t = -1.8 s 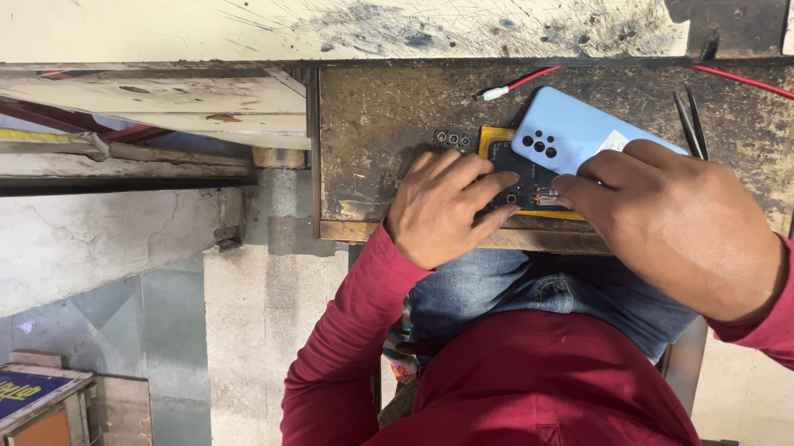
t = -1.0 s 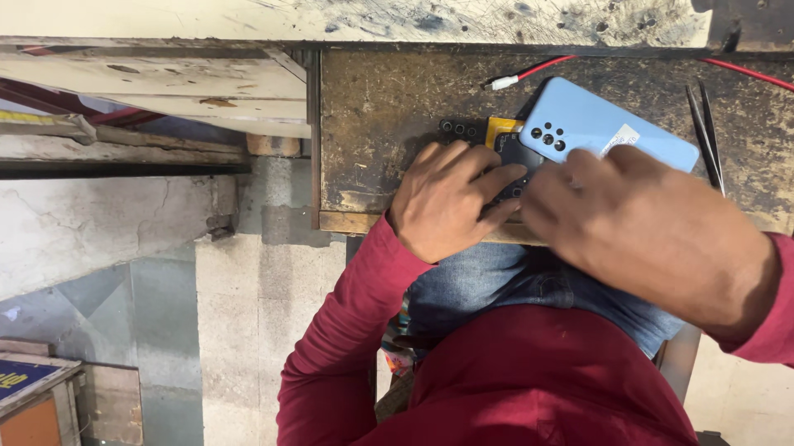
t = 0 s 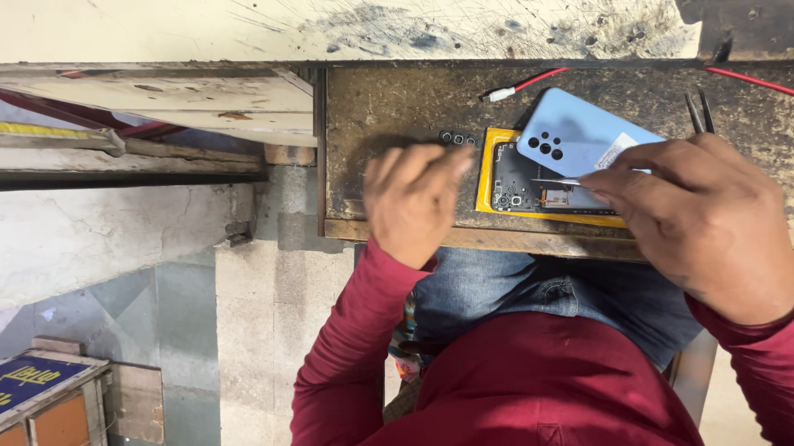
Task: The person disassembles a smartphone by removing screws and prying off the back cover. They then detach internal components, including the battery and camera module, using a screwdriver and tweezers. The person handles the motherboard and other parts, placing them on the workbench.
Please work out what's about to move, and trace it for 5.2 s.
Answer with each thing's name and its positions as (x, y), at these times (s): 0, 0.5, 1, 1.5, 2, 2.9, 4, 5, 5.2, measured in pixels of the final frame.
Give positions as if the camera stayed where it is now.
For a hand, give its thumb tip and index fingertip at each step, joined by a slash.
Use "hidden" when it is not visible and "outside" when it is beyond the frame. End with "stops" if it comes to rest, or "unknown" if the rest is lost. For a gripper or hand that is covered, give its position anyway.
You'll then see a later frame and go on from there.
silver precision screwdriver: (595, 183) (628, 194) (554, 201) hidden hidden hidden hidden (541, 153) (535, 152)
opened smartphone body: (558, 190) (558, 190) (544, 192) (536, 188) (532, 179) (508, 176) (504, 184) (545, 196) (545, 196)
left hand: (462, 166)/(464, 148) (436, 157)/(445, 124) (507, 230)/(510, 132) (500, 224)/(502, 137) (499, 213)/(499, 134) (496, 224)/(495, 139) (495, 228)/(495, 151) (434, 178)/(452, 162) (468, 193)/(464, 162)
right hand: (613, 196)/(598, 181) (631, 202)/(629, 184) (586, 215)/(564, 194) (577, 234)/(538, 204) (522, 242)/(523, 226) (528, 227)/(540, 210) (552, 240)/(520, 223) (563, 157)/(548, 143) (549, 157)/(539, 142)

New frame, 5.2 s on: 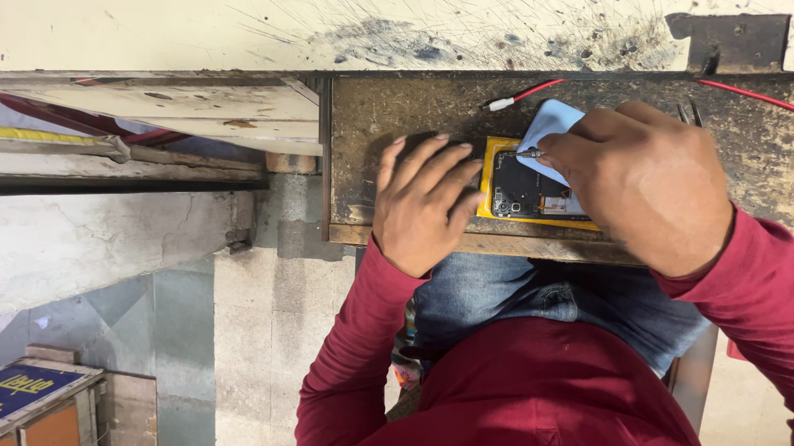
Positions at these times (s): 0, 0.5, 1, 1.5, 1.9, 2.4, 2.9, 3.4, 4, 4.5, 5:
silver precision screwdriver: (543, 154) hidden hidden hidden hidden hidden (543, 157) (638, 195) (674, 180) (644, 203) (644, 212)
light blue phone back cover: (557, 126) (557, 126) (557, 126) (557, 126) (557, 126) (557, 126) (557, 126) (557, 126) (609, 165) (609, 167) (624, 170)
opened smartphone body: (552, 195) (514, 208) (528, 208) (537, 205) (546, 202) (550, 199) (558, 197) (558, 197) (558, 197) (558, 197) (559, 190)
left hand: (478, 194)/(474, 165) (500, 221)/(492, 190) (498, 220)/(498, 184) (497, 222)/(496, 186) (500, 220)/(498, 186) (499, 223)/(493, 184) (477, 180)/(470, 160) (510, 154)/(494, 152) (444, 158)/(436, 159) (512, 220)/(493, 132) (515, 226)/(514, 144)
right hand: (558, 158)/(548, 144) (518, 174)/(517, 165) (530, 172)/(518, 161) (535, 171)/(521, 161) (542, 154)/(550, 138) (560, 154)/(559, 143) (577, 168)/(547, 146) (632, 204)/(645, 185) (637, 207)/(676, 161) (610, 233)/(664, 154) (605, 230)/(677, 175)

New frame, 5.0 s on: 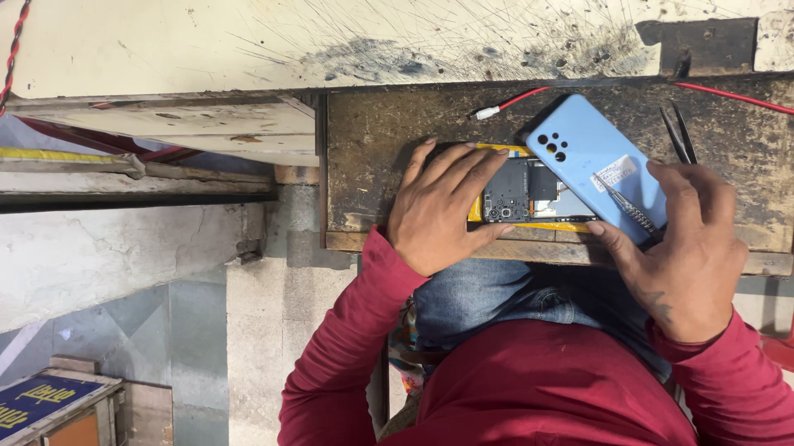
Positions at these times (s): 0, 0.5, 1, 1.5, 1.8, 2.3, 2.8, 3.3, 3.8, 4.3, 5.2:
silver precision screwdriver: (631, 212) (597, 200) (558, 162) (550, 161) hidden hidden hidden hidden hidden hidden (595, 214)
opened smartphone body: (552, 193) (551, 195) (551, 193) (551, 193) (543, 196) (531, 201) (546, 199) (550, 197) stops
left hand: (507, 229)/(501, 150) (506, 231)/(502, 158) (506, 231)/(499, 159) (509, 232)/(501, 158) (509, 233)/(501, 159) (504, 233)/(501, 158) (511, 233)/(502, 157) (506, 234)/(502, 158) (506, 234)/(502, 158) (513, 227)/(500, 158) (463, 179)/(461, 149)
right hand: (595, 231)/(660, 174) (591, 212)/(595, 190) (580, 170)/(572, 154) (593, 174)/(569, 157) (581, 163)/(582, 146) (553, 185)/(542, 168) (565, 169)/(561, 155) (582, 160)/(577, 144) (584, 166)/(571, 144) (594, 172)/(550, 147) (580, 226)/(565, 206)

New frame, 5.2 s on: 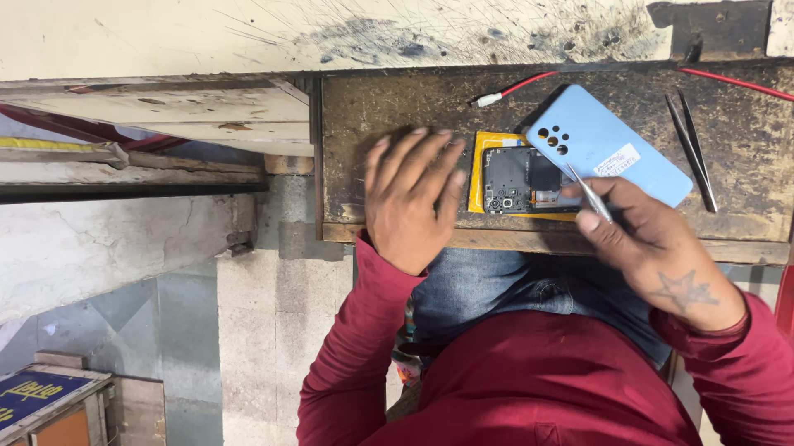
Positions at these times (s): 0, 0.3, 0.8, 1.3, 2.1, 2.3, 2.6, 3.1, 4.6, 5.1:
silver precision screwdriver: (595, 204) (583, 226) (572, 220) (582, 210) (579, 187) (580, 186) (580, 183) (575, 185) (731, 131) (731, 131)
opened smartphone body: (552, 186) (551, 184) (551, 181) (551, 181) (547, 181) (548, 181) (547, 181) (546, 179) (546, 180) (516, 177)
left hand: (461, 169)/(459, 138) (505, 224)/(497, 142) (502, 223)/(498, 140) (502, 219)/(498, 140) (503, 218)/(500, 136) (500, 217)/(501, 137) (502, 218)/(501, 135) (500, 216)/(500, 134) stops
right hand: (580, 217)/(564, 196) (567, 237)/(537, 202) (561, 236)/(535, 195) (575, 221)/(536, 196) (576, 192)/(534, 173) (578, 189)/(534, 172) (579, 184)/(532, 175) (574, 190)/(532, 172) (580, 219)/(531, 195) (563, 205)/(528, 198)

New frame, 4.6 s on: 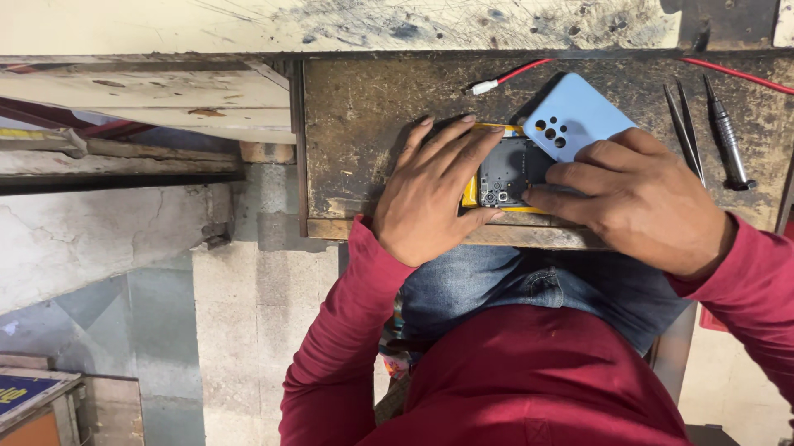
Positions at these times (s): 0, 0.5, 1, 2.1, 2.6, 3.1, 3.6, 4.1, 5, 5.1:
light blue phone back cover: (586, 125) (586, 125) (603, 149) (723, 130) stops
opened smartphone body: (541, 177) (511, 174) (550, 181) (617, 175) (624, 163) (625, 172) stops
left hand: (497, 216)/(495, 130) (496, 216)/(494, 125) (499, 219)/(494, 125) (618, 251)/(628, 111) (587, 219)/(630, 91) (589, 223)/(649, 105) (582, 214)/(644, 112) (586, 209)/(644, 123) (573, 201)/(641, 112) (571, 199)/(641, 113)
right hand: (574, 219)/(526, 193) (558, 203)/(522, 196) (605, 222)/(658, 133) (548, 221)/(618, 132) (614, 187)/(707, 133) (604, 186)/(714, 139) (613, 183)/(700, 151) (614, 180)/(701, 154) (597, 185)/(693, 157) (597, 184)/(685, 152)

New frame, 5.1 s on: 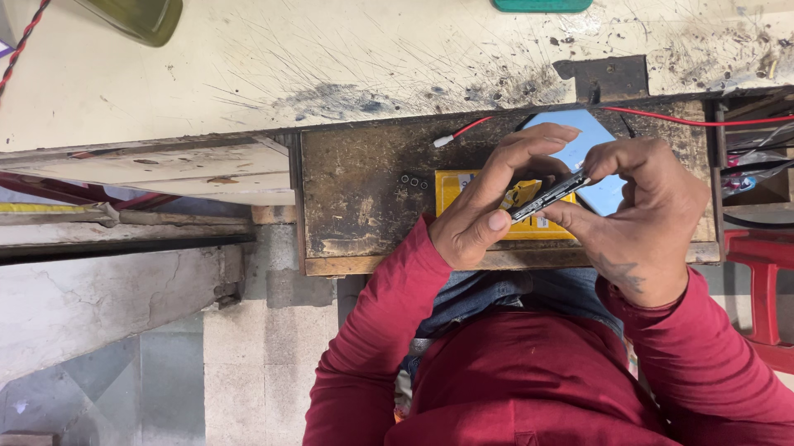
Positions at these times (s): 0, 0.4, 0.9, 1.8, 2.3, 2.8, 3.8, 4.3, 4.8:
opened smartphone body: (548, 197) (544, 196) (544, 197) (540, 184) (531, 170) (481, 171) (482, 208) (495, 217) (493, 218)
black plastic motherboard cover: hidden hidden hidden (549, 197) (534, 213) (628, 89) (507, 51) stops
left hand: (501, 215)/(551, 148) (498, 215)/(548, 148) (498, 214)/(552, 150) (497, 205)/(558, 146) (484, 189)/(549, 138) (415, 156)/(488, 108) (415, 175)/(482, 148) (437, 179)/(496, 149) (425, 180)/(495, 158)
right hand: (536, 206)/(596, 174) (542, 202)/(581, 177) (543, 205)/(588, 181) (544, 206)/(590, 170) (548, 213)/(570, 199) (638, 117)/(663, 99) (493, 214)/(485, 199) (494, 214)/(490, 196) (515, 204)/(518, 186)

